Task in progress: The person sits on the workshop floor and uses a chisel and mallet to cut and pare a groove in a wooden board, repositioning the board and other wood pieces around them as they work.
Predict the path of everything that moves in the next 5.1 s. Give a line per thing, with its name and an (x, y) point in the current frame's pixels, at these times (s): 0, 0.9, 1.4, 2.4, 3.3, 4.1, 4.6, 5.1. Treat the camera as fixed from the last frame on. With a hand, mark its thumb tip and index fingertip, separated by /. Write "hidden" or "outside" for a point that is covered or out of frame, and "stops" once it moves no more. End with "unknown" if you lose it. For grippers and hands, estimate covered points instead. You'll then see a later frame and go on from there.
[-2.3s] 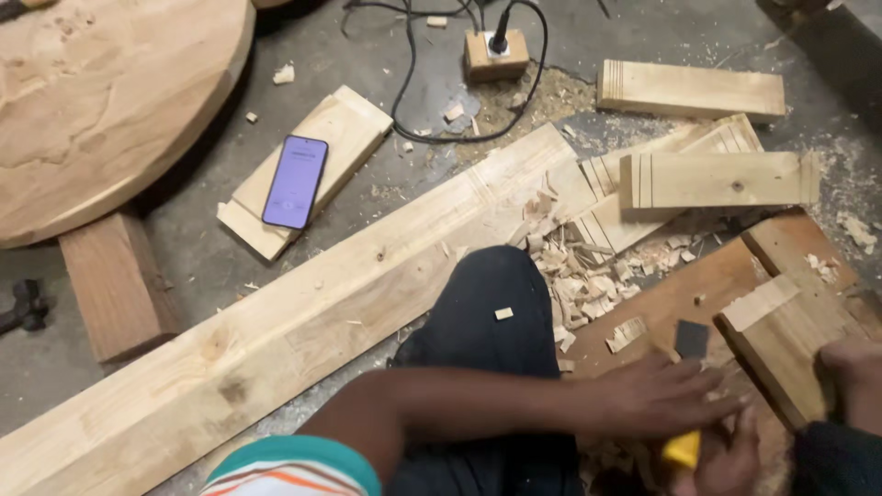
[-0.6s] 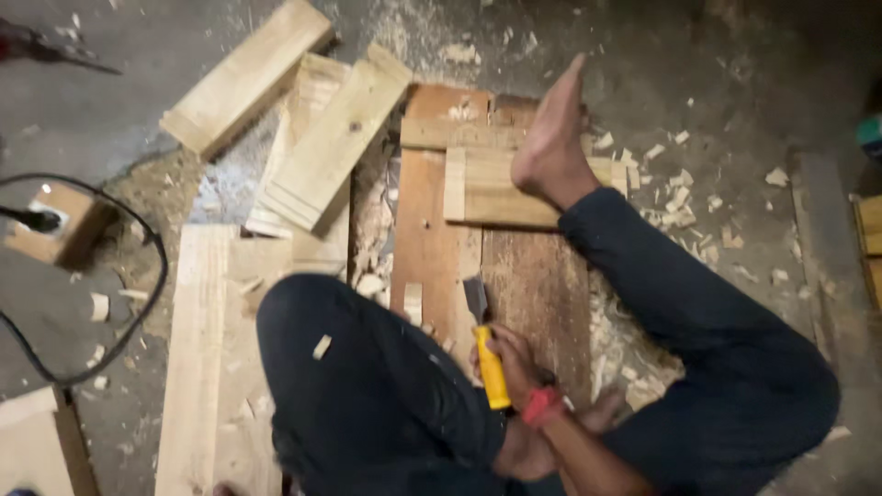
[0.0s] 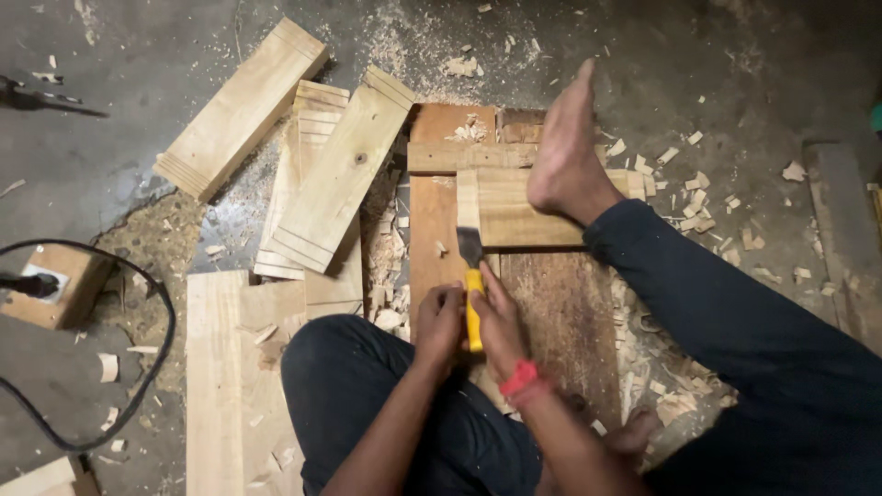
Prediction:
yellow-handled chisel: (473, 282) (466, 273) (463, 280) (462, 275) (460, 253) (465, 266) stops
left hand: (456, 287)/(464, 291) (465, 256)/(487, 288) (454, 258)/(480, 277) (453, 255)/(479, 274) (453, 231)/(478, 244) (459, 252)/(480, 278) (456, 238)/(484, 253) (460, 252)/(490, 273)
right hand: (473, 295)/(480, 265) (471, 282)/(473, 258) (465, 285)/(466, 256) (468, 284)/(467, 260) (461, 242)/(463, 225) (466, 276)/(469, 253) (463, 262)/(467, 240) (468, 268)/(472, 247)

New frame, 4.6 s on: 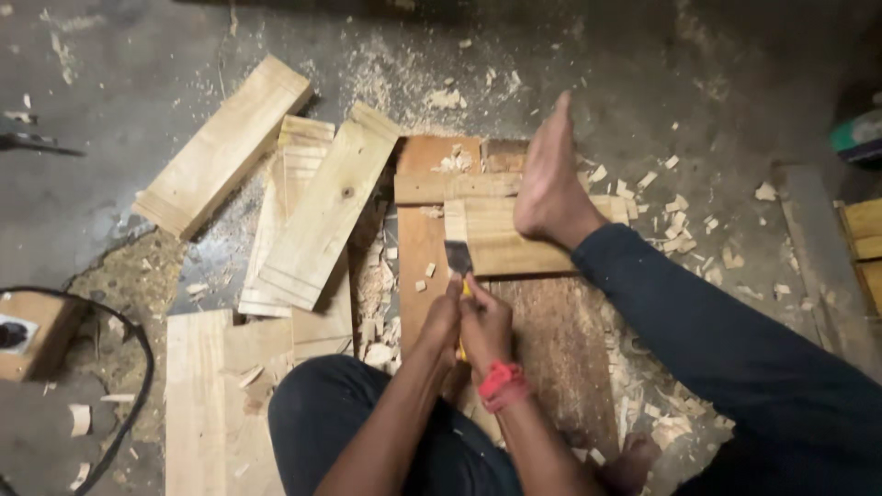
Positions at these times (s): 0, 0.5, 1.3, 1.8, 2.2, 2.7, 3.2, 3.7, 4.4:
yellow-handled chisel: (463, 291) (467, 290) (469, 283) (469, 291) (461, 254) (496, 344) (496, 339) (494, 350) (540, 425)
short wooden board with tenon ends: (531, 234) (531, 234) (531, 234) (531, 234) (531, 234) (531, 234) (531, 234) (531, 234) (515, 248)
left hand: (453, 262)/(480, 276) (457, 275)/(487, 296) (468, 262)/(497, 288) (465, 255)/(503, 279) (460, 208)/(493, 233) outside outside outside (495, 261)/(447, 255)
right hand: (462, 286)/(465, 264) (467, 293)/(470, 271) (474, 295)/(472, 276) (472, 281)/(467, 260) (459, 239)/(456, 219) (491, 360)/(495, 342) (487, 349)/(487, 329) (486, 369)/(489, 348) (525, 154)/(505, 153)

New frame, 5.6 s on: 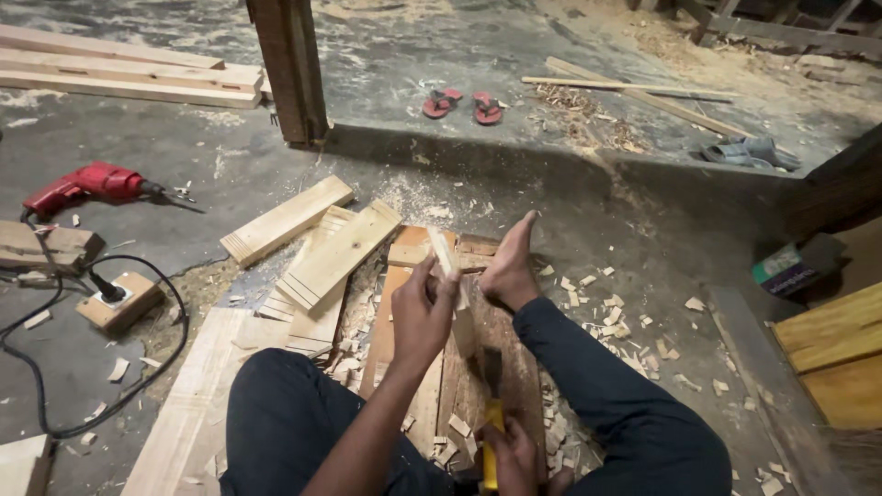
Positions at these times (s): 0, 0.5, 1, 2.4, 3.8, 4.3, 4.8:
yellow-handled chisel: (493, 413) (495, 409) (496, 406) (496, 406) (491, 395) (480, 384) (429, 352)
short wooden board with tenon ends: (453, 292) (459, 288) (444, 297) (434, 296) (488, 302) (485, 291) (488, 289)
left hand: (456, 274)/(439, 255) (449, 277)/(442, 263) (426, 287)/(420, 268) (405, 282)/(403, 272) (456, 323)/(465, 295) (441, 306)/(441, 283) (428, 342)/(440, 358)
right hand: (487, 262)/(503, 220) (491, 262)/(502, 228) (493, 261)/(499, 235) (495, 255)/(496, 247) (498, 257)/(504, 253) (473, 364)/(481, 346) (428, 349)/(434, 334)

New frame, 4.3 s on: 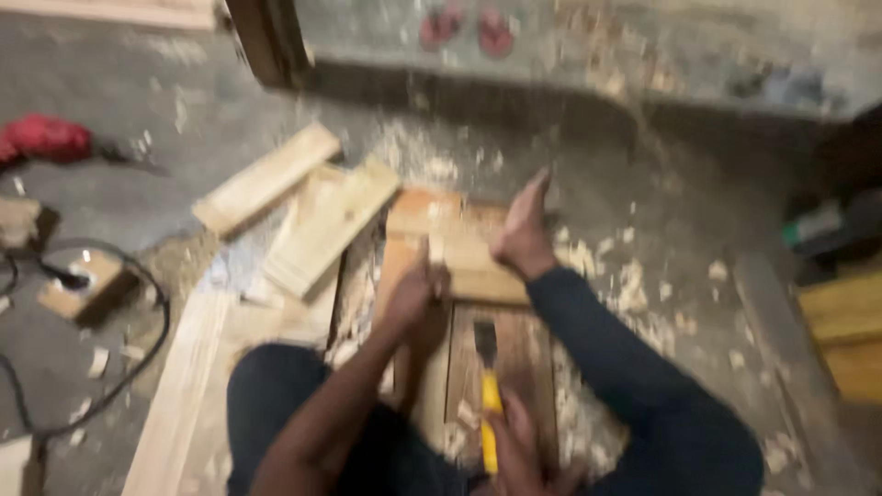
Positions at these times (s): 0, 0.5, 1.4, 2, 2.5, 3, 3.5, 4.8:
yellow-handled chisel: (489, 386) (432, 338) (433, 330) (435, 339) (434, 340) (436, 324) (432, 317) (436, 317)
left hand: (444, 288)/(444, 263) (431, 326)/(444, 343) (434, 317)/(452, 335) (437, 322)/(455, 346) (435, 326)/(455, 345) (438, 307)/(459, 324) (434, 297)/(460, 303) (438, 302)/(458, 322)
right hand: (482, 365)/(490, 343) (431, 338)/(437, 318) (433, 329)/(438, 312) (435, 339)/(440, 321) (434, 333)/(440, 317) (438, 325)/(440, 311) (504, 221)/(531, 185) (439, 315)/(444, 301)

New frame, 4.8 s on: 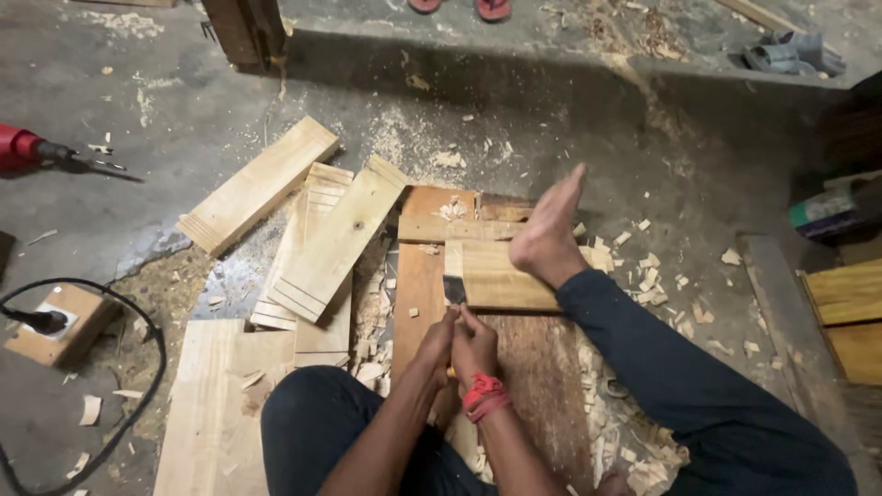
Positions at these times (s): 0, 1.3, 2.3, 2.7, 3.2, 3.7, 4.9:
yellow-handled chisel: (455, 324) (456, 316) (454, 301) (468, 271) (522, 406) (530, 417) (551, 425)
short wooden board with tenon ends: (521, 276) (521, 276) (521, 276) (521, 276) (521, 285) (436, 376) (504, 371)
left hand: (457, 308)/(477, 325) (457, 295)/(479, 314) (457, 284)/(482, 298) (461, 256)/(473, 274) (479, 283)/(444, 285) (398, 361)/(378, 353) (526, 379)/(479, 345)
right hand: (458, 322)/(461, 306) (459, 317)/(462, 301) (457, 302)/(458, 288) (464, 276)/(469, 258) (516, 228)/(521, 214) (526, 250)/(558, 216) (543, 231)/(586, 186)

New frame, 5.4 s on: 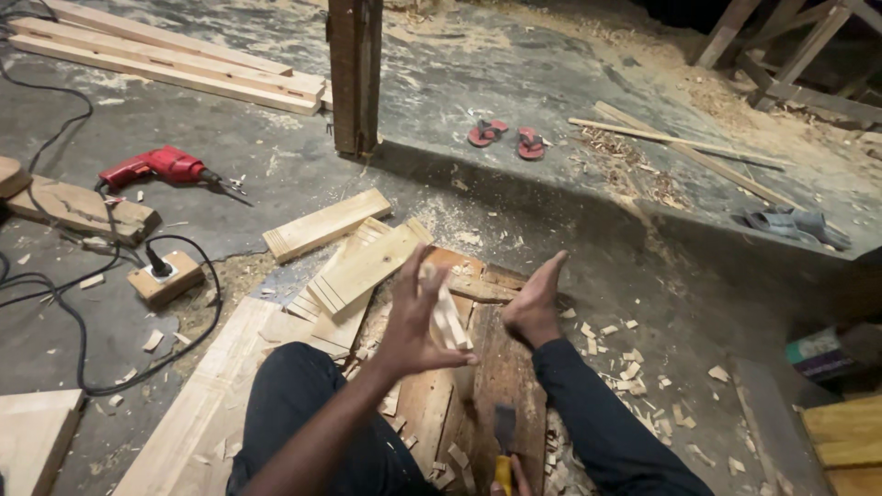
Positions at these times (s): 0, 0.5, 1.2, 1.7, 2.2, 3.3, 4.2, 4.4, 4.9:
yellow-handled chisel: (503, 462) (519, 467) (509, 452) (493, 430) (422, 386) (423, 354) (419, 372) (430, 327) (426, 356)
short wooden board with tenon ends: (452, 328) (467, 340) (487, 371) (491, 326) stops
left hand: (476, 360)/(447, 280) (421, 249)/(395, 274) (465, 404)/(460, 359) (464, 353)/(460, 314) (420, 378)/(431, 393) (424, 347)/(439, 369) (426, 330)/(438, 346) (432, 314)/(445, 336) (431, 328)/(445, 354)
right hand: (514, 293)/(541, 267) (523, 294)/(531, 282) (522, 282)/(525, 270) (499, 297)/(504, 271) (423, 393)/(432, 375) (423, 350)/(424, 345) (424, 350)/(425, 349) (431, 327)/(425, 339) (426, 347)/(432, 341)

